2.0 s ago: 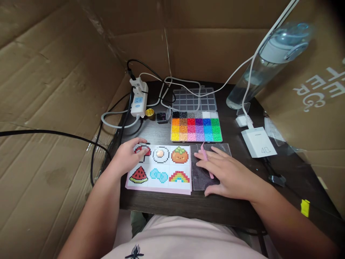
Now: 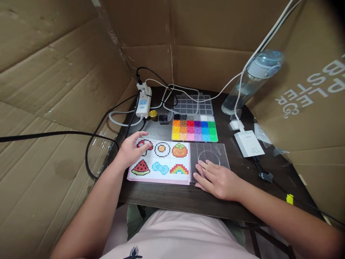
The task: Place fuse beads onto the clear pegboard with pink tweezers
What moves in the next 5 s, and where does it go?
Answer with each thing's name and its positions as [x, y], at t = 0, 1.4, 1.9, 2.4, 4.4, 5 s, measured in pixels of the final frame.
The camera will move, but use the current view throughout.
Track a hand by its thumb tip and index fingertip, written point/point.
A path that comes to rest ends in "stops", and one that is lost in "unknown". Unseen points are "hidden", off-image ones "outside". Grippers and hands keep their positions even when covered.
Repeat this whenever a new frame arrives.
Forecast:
pink tweezers: [201, 171] [214, 143] [213, 143] [213, 143] [211, 145] [211, 145]
black cable with yellow tag: [73, 132] [73, 132] [73, 132] [73, 132] [69, 111] [91, 112]
left hand: [151, 143]/[147, 135] [219, 204]/[219, 180] [219, 205]/[218, 181] [193, 173]/[189, 162] [111, 125]/[110, 131] [123, 134]/[118, 129]
right hand: [197, 184]/[196, 176] [214, 138]/[206, 143] unknown

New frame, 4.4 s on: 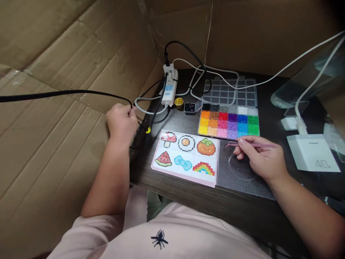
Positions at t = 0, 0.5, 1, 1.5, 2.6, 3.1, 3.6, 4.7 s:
pink tweezers: [252, 145] [252, 145] [264, 147] [282, 146] [276, 147] [276, 149] [273, 148] hidden
black cable with yellow tag: [97, 93] [106, 82] stops
left hand: [136, 110]/[135, 116] [148, 121]/[143, 115] [259, 217]/[255, 190] [254, 219]/[252, 182] [259, 217]/[260, 192] [259, 219]/[260, 211] [256, 217]/[256, 212] [256, 222]/[253, 212]
right hand: [238, 140]/[235, 142] [238, 140]/[235, 142] [247, 140]/[242, 142] [278, 140]/[269, 140] [263, 139]/[259, 144] stops

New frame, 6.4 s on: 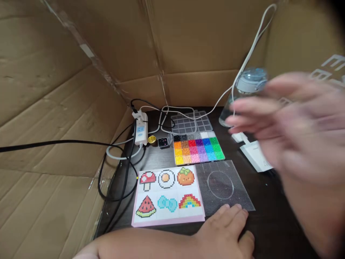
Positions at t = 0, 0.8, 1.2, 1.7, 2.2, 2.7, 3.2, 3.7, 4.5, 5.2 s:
pink tweezers: hidden [176, 132] [172, 136] [176, 137] [203, 134] [254, 127] [252, 142] [241, 155] [226, 170] [224, 170]
small clear box of black beads: [163, 142] [163, 142] [161, 144] [162, 144] [160, 142] [213, 143] [225, 171] [198, 177] [185, 177] [185, 178]
left hand: [256, 257]/[249, 230] [252, 238]/[244, 208] [253, 238]/[245, 209] [254, 237]/[245, 209] [253, 238]/[246, 219] [251, 248]/[252, 228] [233, 177]/[223, 157] [204, 179]/[198, 167] [195, 181]/[182, 173] [190, 185]/[182, 173]
right hand: [256, 121]/[244, 103] [166, 141]/[170, 140] [171, 140]/[171, 139] [172, 141]/[175, 138] [173, 137]/[183, 133] [232, 136]/[249, 131] [243, 155]/[256, 150] [223, 160]/[237, 162] [211, 171]/[222, 174] [210, 172]/[220, 175]

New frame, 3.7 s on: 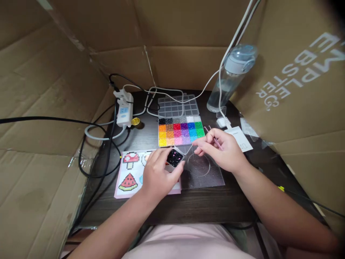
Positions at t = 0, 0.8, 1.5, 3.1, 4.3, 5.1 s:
pink tweezers: [214, 139] [202, 153] [201, 152] [175, 206] [195, 172] [210, 159]
small clear box of black beads: [174, 158] [166, 159] [166, 160] [169, 155] stops
pixel art pattern sheet: [146, 173] [146, 173] [146, 173] [148, 186] [145, 183] [143, 183]
left hand: [180, 160]/[175, 150] [175, 163]/[164, 156] [170, 166]/[164, 155] [176, 159]/[166, 151] [163, 181]/[153, 161] [200, 207]/[198, 186]
right hand: [197, 143]/[211, 145] [189, 153]/[199, 156] [187, 154]/[196, 157] [186, 230]/[187, 221] [191, 193]/[185, 180] [205, 177]/[195, 166]

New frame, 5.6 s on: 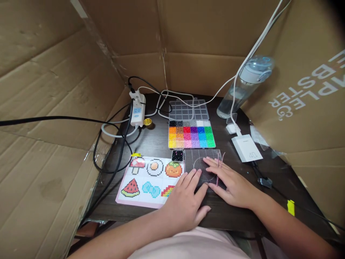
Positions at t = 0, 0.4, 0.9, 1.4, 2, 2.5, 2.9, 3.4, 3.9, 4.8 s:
pink tweezers: [219, 166] [223, 148] [223, 149] [233, 154] [202, 157] [195, 156] [196, 156] [194, 157] [195, 157] [212, 151]
right hand: [213, 182]/[206, 171] [212, 154]/[214, 147] [210, 157]/[212, 149] [218, 153]/[219, 148] [212, 149]/[195, 148] [189, 153]/[185, 152] [190, 154]/[186, 155] [189, 156]/[185, 156] [188, 156]/[185, 156] [204, 147]/[202, 147]

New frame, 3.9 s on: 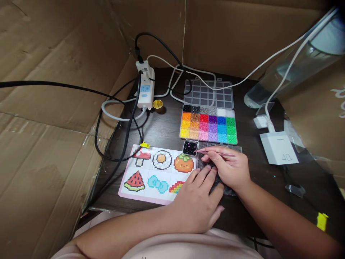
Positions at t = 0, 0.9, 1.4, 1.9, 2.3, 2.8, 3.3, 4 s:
pink tweezers: [217, 153] [248, 149] [248, 154] [248, 158] [250, 159] [249, 158] stops
right hand: [208, 151]/[203, 150] [238, 143]/[231, 143] unknown

